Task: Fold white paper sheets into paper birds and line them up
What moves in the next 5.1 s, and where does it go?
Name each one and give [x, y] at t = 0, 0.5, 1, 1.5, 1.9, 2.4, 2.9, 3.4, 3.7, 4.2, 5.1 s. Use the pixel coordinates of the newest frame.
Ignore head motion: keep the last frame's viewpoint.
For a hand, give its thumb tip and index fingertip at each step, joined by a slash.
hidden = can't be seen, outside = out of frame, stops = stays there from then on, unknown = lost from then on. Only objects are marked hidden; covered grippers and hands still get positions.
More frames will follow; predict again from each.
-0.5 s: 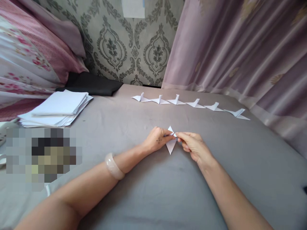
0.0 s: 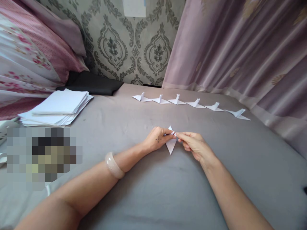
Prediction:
white paper bird: [171, 141] [172, 142] [171, 140] [171, 138] [171, 138] [173, 135] [171, 133] stops
left hand: [176, 137]/[173, 141] [177, 136]/[176, 139] [176, 135]/[175, 136] [177, 132]/[175, 135] [176, 133]/[174, 135] [171, 137]/[170, 134] [163, 131]/[169, 129] [164, 130]/[169, 128] [164, 129]/[168, 128] [164, 129]/[169, 124] [166, 129]/[171, 123]
right hand: [175, 134]/[177, 138] [177, 135]/[179, 139] [181, 133]/[181, 135] [178, 133]/[176, 133] [178, 133]/[176, 135] [180, 137]/[174, 137] [174, 139]/[171, 136] [173, 136]/[168, 133] [172, 135]/[167, 133] [172, 135]/[166, 134] [174, 135]/[173, 128]

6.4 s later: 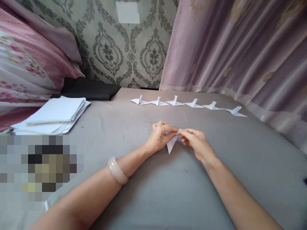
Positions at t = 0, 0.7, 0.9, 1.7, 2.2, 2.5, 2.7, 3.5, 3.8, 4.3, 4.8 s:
white paper bird: [172, 141] [172, 141] [172, 141] [172, 140] [172, 140] [172, 140] [172, 136] [172, 135] [172, 134] [171, 131] [172, 131]
left hand: [178, 134]/[180, 133] [178, 133]/[179, 132] [178, 133]/[180, 133] [178, 132]/[178, 133] [178, 133]/[178, 134] [178, 133]/[179, 133] [175, 133]/[177, 124] [168, 135]/[169, 136] [167, 136]/[173, 135] [171, 136]/[170, 134] [170, 133]/[167, 133]
right hand: [178, 130]/[179, 135] [178, 132]/[177, 134] [178, 132]/[177, 134] [179, 135]/[180, 137] [179, 135]/[178, 135] [181, 135]/[179, 137] [181, 136]/[179, 135] [177, 139]/[173, 139] [179, 141]/[174, 141] [176, 136]/[170, 134] [183, 134]/[179, 129]

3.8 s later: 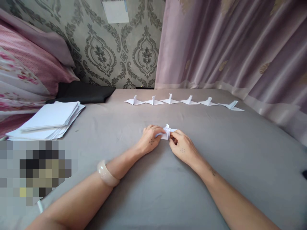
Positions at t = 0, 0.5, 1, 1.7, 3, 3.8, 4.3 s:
white paper bird: [166, 133] [165, 130] [166, 130] [119, 104] stops
white paper bird: [134, 102] [134, 102] [134, 102] [134, 102] [134, 95] [137, 96] [136, 97]
left hand: [160, 135]/[167, 134] [164, 135]/[164, 133] [164, 132]/[161, 132] [120, 105]/[116, 104] [133, 98]/[131, 98] [136, 98]/[133, 97] [121, 104]/[118, 103]
right hand: [172, 139]/[168, 140] [169, 135]/[164, 132] [177, 132]/[173, 127] [174, 131]/[171, 127] [174, 132]/[170, 129] stops

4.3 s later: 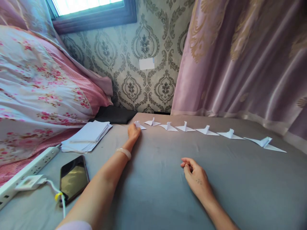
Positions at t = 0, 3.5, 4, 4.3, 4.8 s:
square white paper sheet: [90, 132] [95, 130] [91, 128] [110, 135] [172, 160]
left hand: [139, 127]/[137, 126] [93, 135]/[91, 133] [90, 132]/[85, 135] unknown
right hand: [187, 165]/[181, 161] [186, 167]/[181, 162] [187, 167]/[182, 161] [186, 167]/[181, 161] [190, 158]/[179, 162]

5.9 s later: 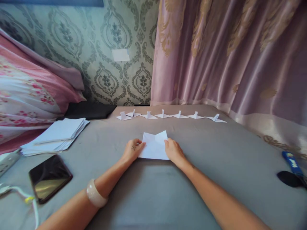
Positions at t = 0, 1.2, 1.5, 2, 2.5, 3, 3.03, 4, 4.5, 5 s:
square white paper sheet: [154, 146] [154, 128] [155, 133] [157, 144] stops
left hand: [145, 142]/[143, 145] [146, 139]/[150, 139] [148, 139]/[148, 137] [140, 149]/[150, 145] [148, 145]/[148, 149] [147, 143]/[142, 148] [147, 143]/[142, 148] [144, 143]/[142, 148] [144, 143]/[142, 147] [145, 144]/[149, 144]
right hand: [166, 141]/[165, 145] [174, 133]/[174, 127] [166, 136]/[170, 131] [169, 142]/[166, 145] [169, 148]/[169, 149] [168, 143]/[171, 151] [167, 143]/[171, 151] [169, 145]/[172, 152] [169, 144]/[173, 150] [166, 150]/[160, 150]

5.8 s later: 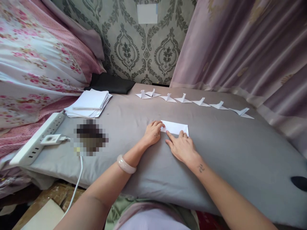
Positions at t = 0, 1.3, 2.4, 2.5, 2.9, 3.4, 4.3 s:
square white paper sheet: [174, 128] [176, 128] [176, 130] [177, 130] [178, 134] [176, 128] [175, 129]
left hand: [158, 129]/[165, 127] [164, 123]/[167, 119] [160, 122]/[163, 116] [160, 127]/[168, 117] [163, 131]/[176, 127] [167, 133]/[172, 133] [165, 127]/[163, 132]
right hand: [168, 140]/[168, 131] [188, 133]/[189, 131] [193, 138]/[185, 135] [193, 138]/[185, 136] [192, 144]/[181, 141] [188, 139]/[181, 135] [185, 131]/[188, 138]

